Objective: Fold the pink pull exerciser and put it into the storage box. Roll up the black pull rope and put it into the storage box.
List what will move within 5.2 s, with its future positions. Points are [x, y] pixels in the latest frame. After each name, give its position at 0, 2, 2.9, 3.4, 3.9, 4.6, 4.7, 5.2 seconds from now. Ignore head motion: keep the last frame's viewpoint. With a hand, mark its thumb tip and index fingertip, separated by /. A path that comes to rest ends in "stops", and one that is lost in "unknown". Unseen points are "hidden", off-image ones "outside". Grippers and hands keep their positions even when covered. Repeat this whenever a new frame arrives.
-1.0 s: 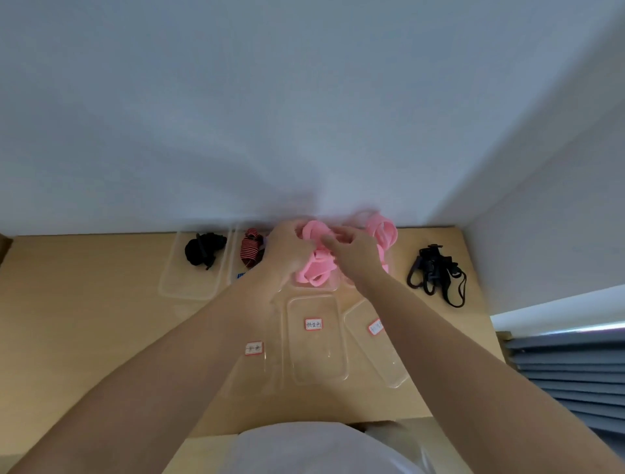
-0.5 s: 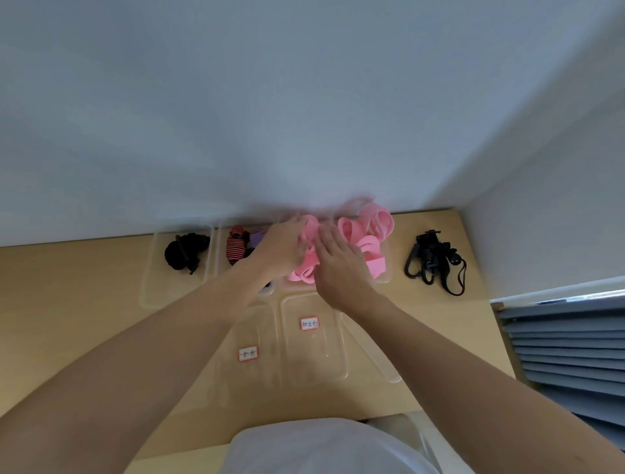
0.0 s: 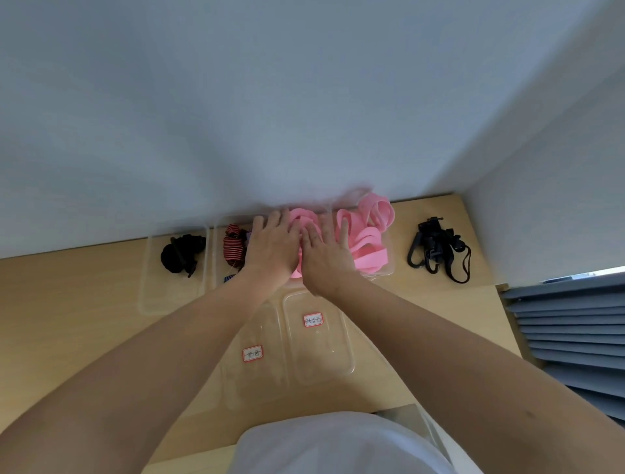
pink pull exerciser: [301, 240] [318, 261] stops
black pull rope with hooks: [437, 247] [450, 238] [453, 244] [491, 239] [594, 190] outside outside [617, 227]
left hand: [294, 234]/[297, 218] [441, 257]/[446, 251] [444, 274]/[447, 285] [500, 221]/[495, 239] [611, 146]/[614, 155] outside outside outside
right hand: [306, 259]/[303, 224] [447, 260]/[436, 258] [440, 264]/[434, 270] [490, 250]/[496, 262] [598, 243]/[574, 272] [602, 188]/outside [621, 222]/outside outside/[597, 227]

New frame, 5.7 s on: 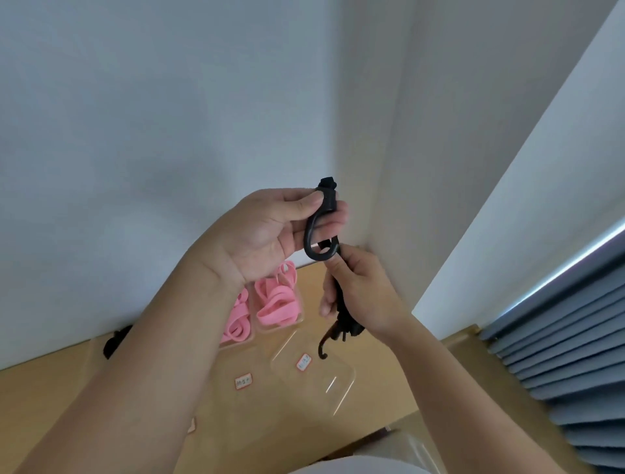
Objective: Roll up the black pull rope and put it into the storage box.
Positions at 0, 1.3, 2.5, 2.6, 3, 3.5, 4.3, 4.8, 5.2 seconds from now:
black pull rope with hooks: [332, 254] [304, 218] [279, 202] [275, 208] [268, 222] [281, 224] [289, 225] [277, 196] [278, 208]
left hand: [320, 201]/[337, 206] [289, 185]/[291, 180] [256, 169]/[252, 160] [256, 168]/[251, 160] [251, 162]/[243, 151] [254, 167]/[247, 153] [262, 172]/[252, 155] [263, 167]/[255, 156] [251, 169]/[265, 164]
right hand: [325, 246]/[317, 271] [305, 216]/[305, 271] [283, 214]/[267, 223] [288, 210]/[280, 241] [269, 211]/[241, 211] [286, 191]/[251, 223] [282, 192]/[270, 217] [278, 192]/[267, 235] [289, 208]/[287, 251]

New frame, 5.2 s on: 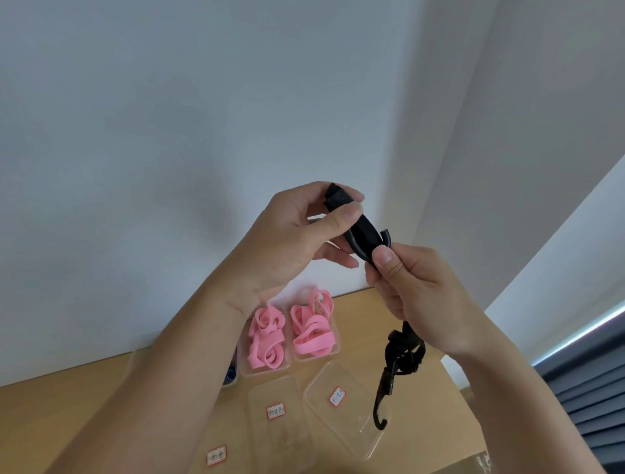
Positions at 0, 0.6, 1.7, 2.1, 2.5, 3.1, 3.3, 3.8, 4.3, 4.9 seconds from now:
black pull rope with hooks: [369, 244] [381, 245] [409, 271] [393, 266] [383, 239] [371, 235] [354, 259] [372, 223] [357, 225] [389, 264]
left hand: [353, 210]/[359, 205] [367, 224]/[365, 209] [370, 268]/[387, 237] [378, 251]/[385, 243] [348, 217]/[351, 215] [346, 206]/[333, 236] [357, 231]/[344, 266] [368, 214]/[368, 227] [358, 201]/[362, 223] [386, 262]/[385, 275]
right hand: [379, 245]/[371, 283] [394, 237]/[371, 269] [389, 262]/[401, 289] [372, 274]/[373, 296] [387, 249]/[388, 265] [398, 232]/[376, 247] [376, 253]/[359, 267] [380, 225]/[376, 262] [381, 231]/[369, 262] [385, 273]/[399, 259]

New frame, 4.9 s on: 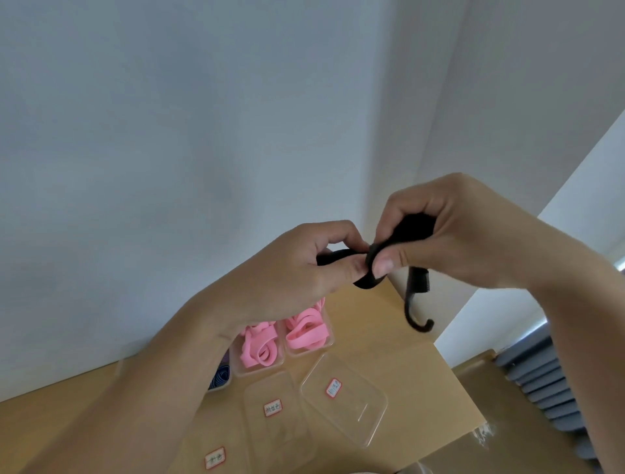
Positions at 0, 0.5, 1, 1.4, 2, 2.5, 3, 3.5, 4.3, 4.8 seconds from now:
black pull rope with hooks: [373, 259] [371, 262] [371, 251] [342, 223] [327, 218] [297, 196] [299, 218] [359, 250] [304, 210] [331, 253]
left hand: [370, 257]/[370, 271] [359, 234]/[335, 273] [379, 214]/[372, 269] [340, 187]/[335, 228] [318, 180]/[320, 218] [281, 159]/[268, 191] [293, 188]/[285, 214] [351, 234]/[353, 254] [262, 203]/[274, 195] [291, 224]/[300, 214]
right hand: [370, 269]/[384, 253] [391, 225]/[381, 231] [362, 185]/[363, 242] [350, 215]/[346, 257] [333, 280]/[320, 256] [308, 285]/[334, 304] [307, 326]/[342, 356] [353, 202]/[367, 212] [307, 236]/[302, 281] [331, 232]/[348, 287]

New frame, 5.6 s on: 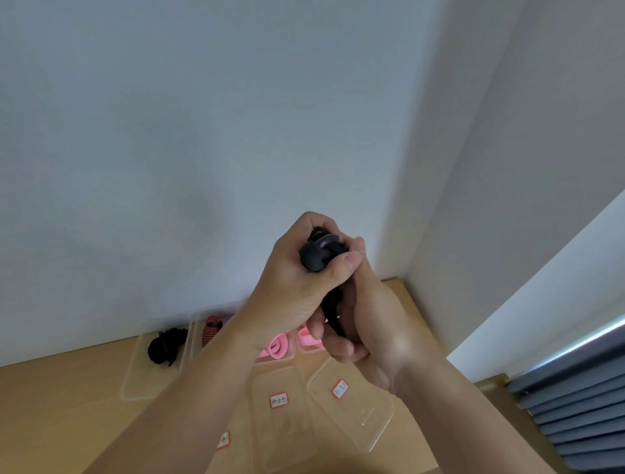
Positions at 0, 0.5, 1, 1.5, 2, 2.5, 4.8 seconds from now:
black pull rope with hooks: [325, 262] [315, 237] [353, 258] [359, 252] [351, 246] [334, 227] [316, 236]
left hand: [356, 255]/[340, 240] [331, 215]/[317, 206] [358, 238]/[375, 244] [382, 243]/[362, 272] [390, 270]/[365, 274] [366, 213]/[350, 215] unknown
right hand: [352, 234]/[294, 274] [354, 262]/[334, 253] [446, 228]/[397, 265] [403, 187]/[396, 253] [377, 189]/[394, 259] [384, 178]/[358, 222] [330, 174]/[317, 221]

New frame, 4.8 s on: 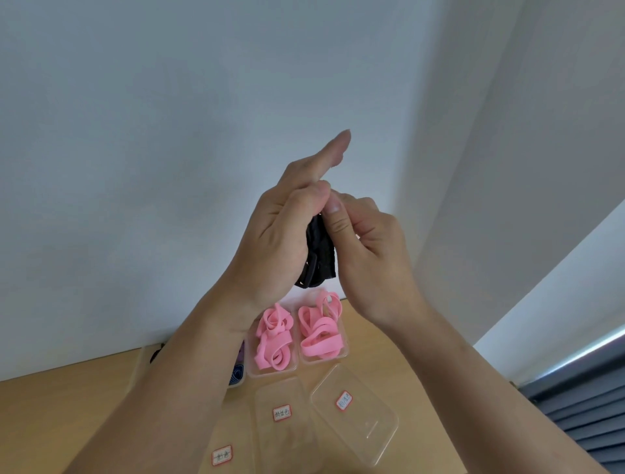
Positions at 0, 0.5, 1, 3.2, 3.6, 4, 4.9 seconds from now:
black pull rope with hooks: [317, 252] [321, 249] [325, 272] [352, 255] [349, 248] [335, 267] [142, 394]
right hand: [330, 191]/[318, 238] [307, 252]/[300, 203] [301, 276]/[300, 265] [348, 242]/[339, 259] [369, 245]/[346, 254] [358, 272]/[350, 255] [153, 391]/[169, 376]

